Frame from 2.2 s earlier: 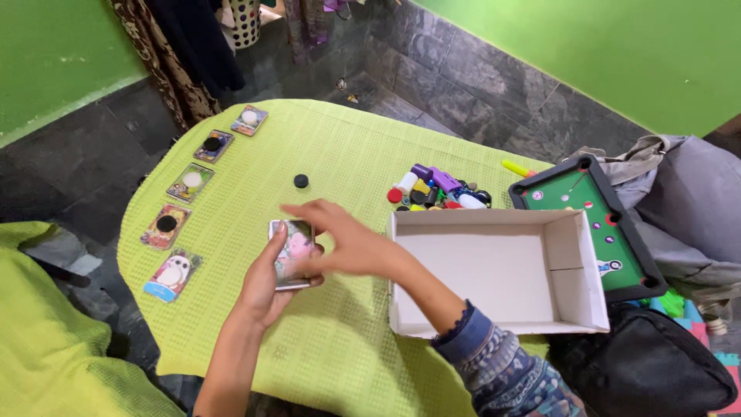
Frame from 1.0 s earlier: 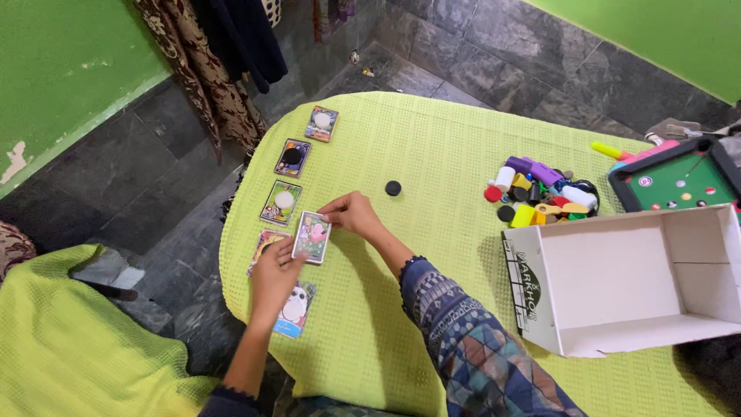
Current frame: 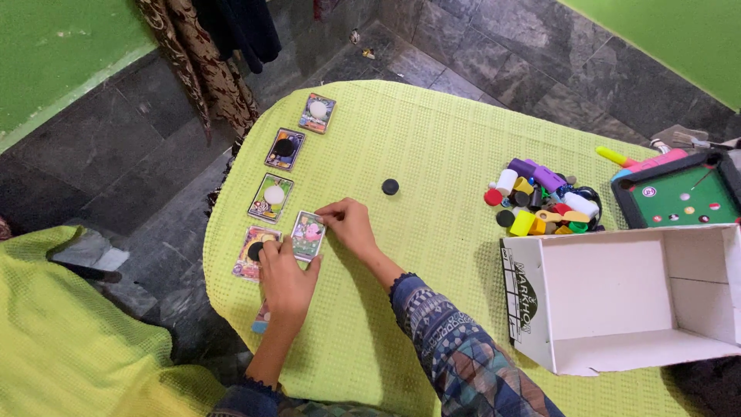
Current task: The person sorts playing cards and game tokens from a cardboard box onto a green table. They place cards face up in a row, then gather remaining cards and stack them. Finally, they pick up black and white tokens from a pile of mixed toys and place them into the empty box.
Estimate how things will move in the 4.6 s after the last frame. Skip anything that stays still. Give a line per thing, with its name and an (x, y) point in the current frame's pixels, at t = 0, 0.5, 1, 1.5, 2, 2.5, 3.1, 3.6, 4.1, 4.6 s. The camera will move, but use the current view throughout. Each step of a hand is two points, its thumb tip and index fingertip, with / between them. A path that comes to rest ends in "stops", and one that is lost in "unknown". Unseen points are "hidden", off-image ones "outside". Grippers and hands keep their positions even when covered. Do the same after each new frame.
black token: (390, 186) (391, 186) (342, 202) (310, 231) (311, 232) (317, 238) stops
white cardboard box: (625, 299) (625, 299) (625, 299) (625, 299) (625, 299) (625, 299) (630, 296) (519, 233) (435, 218) (433, 219)
left hand: (319, 259)/(288, 238) (318, 259)/(288, 237) (320, 258)/(289, 238) (320, 259)/(291, 237) (328, 257)/(287, 230) (501, 255)/(485, 233) (572, 242)/(573, 234) (435, 242)/(428, 231) (385, 271)/(376, 264) (516, 286)/(517, 262)
right hand: (321, 219)/(320, 211) (377, 196)/(383, 178) (341, 214)/(341, 195) (312, 250)/(305, 231) (338, 236)/(329, 221) (546, 246)/(542, 235) (674, 298)/(665, 288) (608, 258)/(598, 251) (496, 263)/(487, 252) (598, 262)/(590, 250)

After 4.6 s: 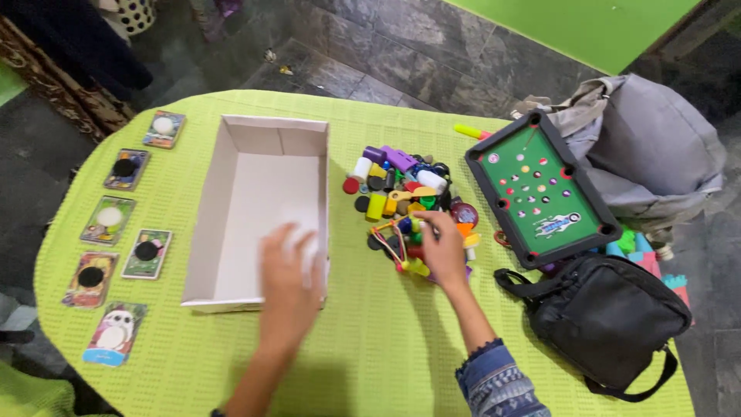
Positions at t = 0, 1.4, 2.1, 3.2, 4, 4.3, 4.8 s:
black token: (375, 242) (374, 247) (346, 232) (247, 263) stops
white token: hidden hidden hidden (399, 232) (419, 214) (415, 212) (395, 209)
orange toy bow: (390, 244) (406, 259) (407, 277) stops
left hand: (314, 259)/(309, 235) (378, 261)/(376, 235) (361, 243)/(357, 213) (387, 245)/(380, 239) (372, 207)/(364, 196) (370, 208)/(360, 191) (360, 220)/(351, 194)
right hand: (424, 225)/(417, 215) (424, 276)/(431, 268) (415, 225)/(416, 213) (398, 241)/(404, 224) (421, 222)/(422, 204) (417, 220)/(418, 202) (397, 218)/(398, 202)

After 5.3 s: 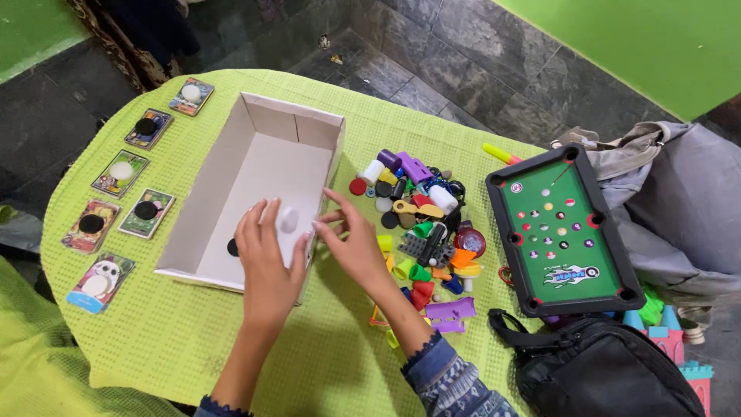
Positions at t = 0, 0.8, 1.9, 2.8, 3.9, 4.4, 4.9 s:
black token: (306, 220) (240, 224) stops
white token: (288, 220) (261, 188) stops
white token: (383, 204) (383, 204) (355, 211) (277, 252) stops
black token: (390, 220) (389, 221) (374, 227) (244, 188) stops
gray perforated strip: (424, 249) hidden hidden hidden hidden (418, 270) (421, 266)
round yellow toy: (468, 270) (468, 270) (468, 270) (468, 270) (468, 270) (468, 278) (469, 286)
tan key-shaped toy: (417, 208) (417, 208) hidden hidden (405, 237) (381, 240) (379, 239)
left hand: (304, 237)/(274, 202) (376, 229)/(377, 217) (351, 219)/(356, 191) (354, 232)/(353, 216) (398, 271)/(410, 249) (387, 261)/(390, 238) (382, 263)/(396, 243)
right hand: (319, 228)/(326, 191) (392, 232)/(396, 215) (371, 233)/(386, 220) (387, 214)/(387, 205) (429, 293)/(419, 279) (456, 280)/(458, 259) (478, 266)/(470, 262)

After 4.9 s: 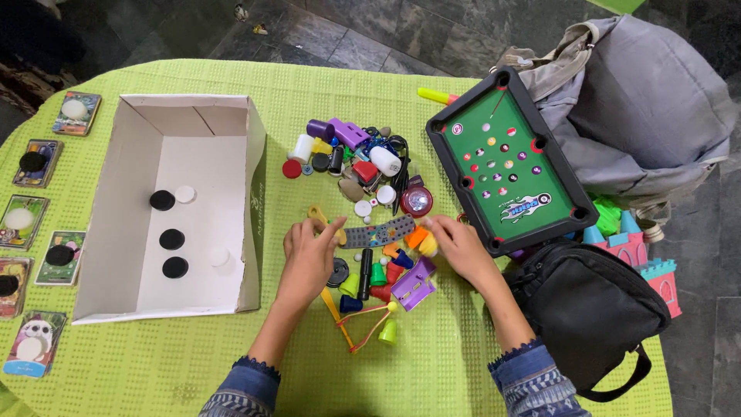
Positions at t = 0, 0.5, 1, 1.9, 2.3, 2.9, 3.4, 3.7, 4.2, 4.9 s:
white token: (362, 208) (362, 208) (366, 208) (353, 208) (340, 203) (333, 206) (327, 214) (307, 220) (231, 243) (233, 222)
black token: hidden hidden hidden hidden hidden (370, 204) (374, 202) (357, 195) (229, 220) (221, 206)
white plastic bottle: (386, 161) (386, 161) (386, 161) (386, 161) (382, 165) hidden hidden hidden (393, 215) (393, 215)
tan key-shaped toy: (321, 220) (306, 209) stops
red plastic block: (365, 171) (365, 171) (365, 171) (365, 171) (366, 182) (357, 230) stops
left hand: (333, 243)/(343, 219) (338, 228)/(340, 216) (353, 218)/(366, 198) (358, 214)/(351, 195) (342, 208)/(338, 186) (333, 210)/(331, 191) (328, 223)/(323, 199) (313, 229)/(294, 209) (183, 231)/(167, 207) (310, 212)/(297, 194)
right hand: (430, 223)/(425, 220) (420, 223)/(425, 216) (387, 215)/(385, 187) (431, 193)/(421, 185) (388, 186)/(379, 177) (391, 203)/(371, 200) (363, 215)/(375, 192) (348, 202)/(357, 189) (270, 200)/(259, 191) (391, 188)/(384, 177)

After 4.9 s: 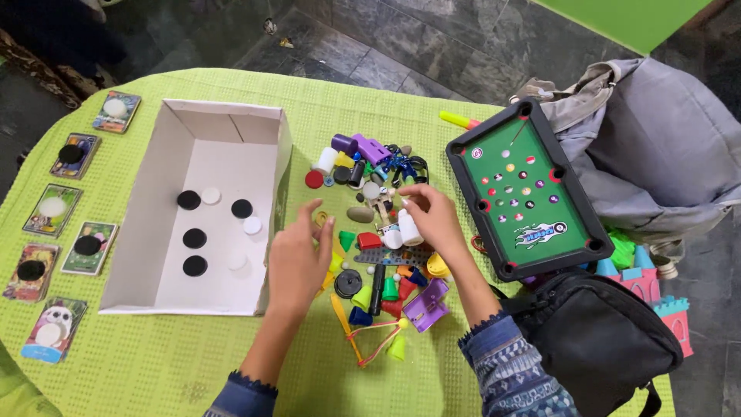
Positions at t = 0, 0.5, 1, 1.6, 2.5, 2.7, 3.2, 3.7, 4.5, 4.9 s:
white token: (370, 190) (370, 190) (372, 189) (372, 193) (237, 215) (216, 232) (191, 214) stops
black token: hidden hidden (381, 207) (380, 210) (319, 208) (290, 222) (240, 237) (230, 240) (212, 246) (212, 246)
left hand: (331, 223)/(319, 204) (355, 211)/(355, 202) (372, 199)/(368, 177) (367, 200)/(367, 179) (231, 236)/(214, 204) (195, 247)/(163, 216) (181, 266)/(158, 237) (234, 250)/(217, 220) (333, 204)/(319, 184) (344, 186)/(327, 168)
right hand: (407, 204)/(401, 193) (399, 205)/(389, 198) (386, 203)/(388, 191) (383, 215)/(392, 194) (312, 228)/(316, 196) (276, 247)/(279, 216) (243, 233)/(246, 210) (303, 222)/(298, 210) (356, 191)/(344, 165) (383, 197)/(375, 197)

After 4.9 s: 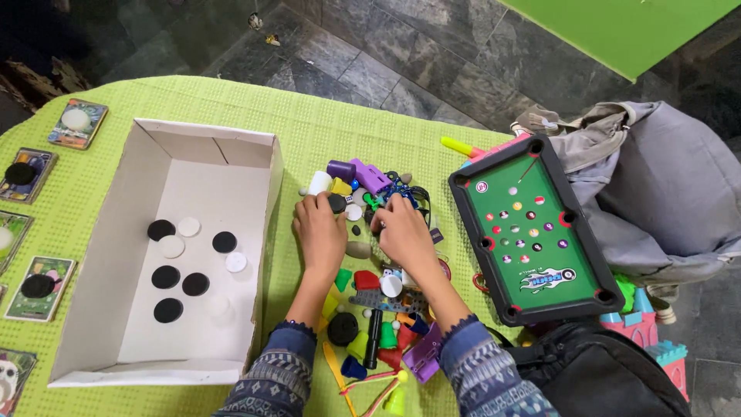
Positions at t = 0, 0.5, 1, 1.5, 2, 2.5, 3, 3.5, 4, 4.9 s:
black token: (336, 203) (318, 221) (322, 234) (310, 240) (224, 259) (238, 289) stops
white token: (353, 212) (354, 211) (352, 225) (355, 222) (329, 225) (248, 252) (171, 174) stops
left hand: (344, 216)/(326, 196) (325, 230)/(312, 212) (321, 251)/(312, 227) (302, 274)/(293, 243) (209, 305)/(186, 278) (198, 346)/(137, 304) (242, 346)/(199, 307) (293, 293)/(279, 265) (327, 235)/(311, 209) (318, 224)/(305, 206)
right hand: (386, 229)/(378, 229) (346, 222)/(360, 203) (348, 233)/(360, 220) (348, 238)/(361, 222) (317, 257)/(320, 229) (211, 310)/(226, 273) (278, 272)/(283, 262) (348, 241)/(349, 236) (359, 213)/(361, 201) (354, 210)/(369, 195)

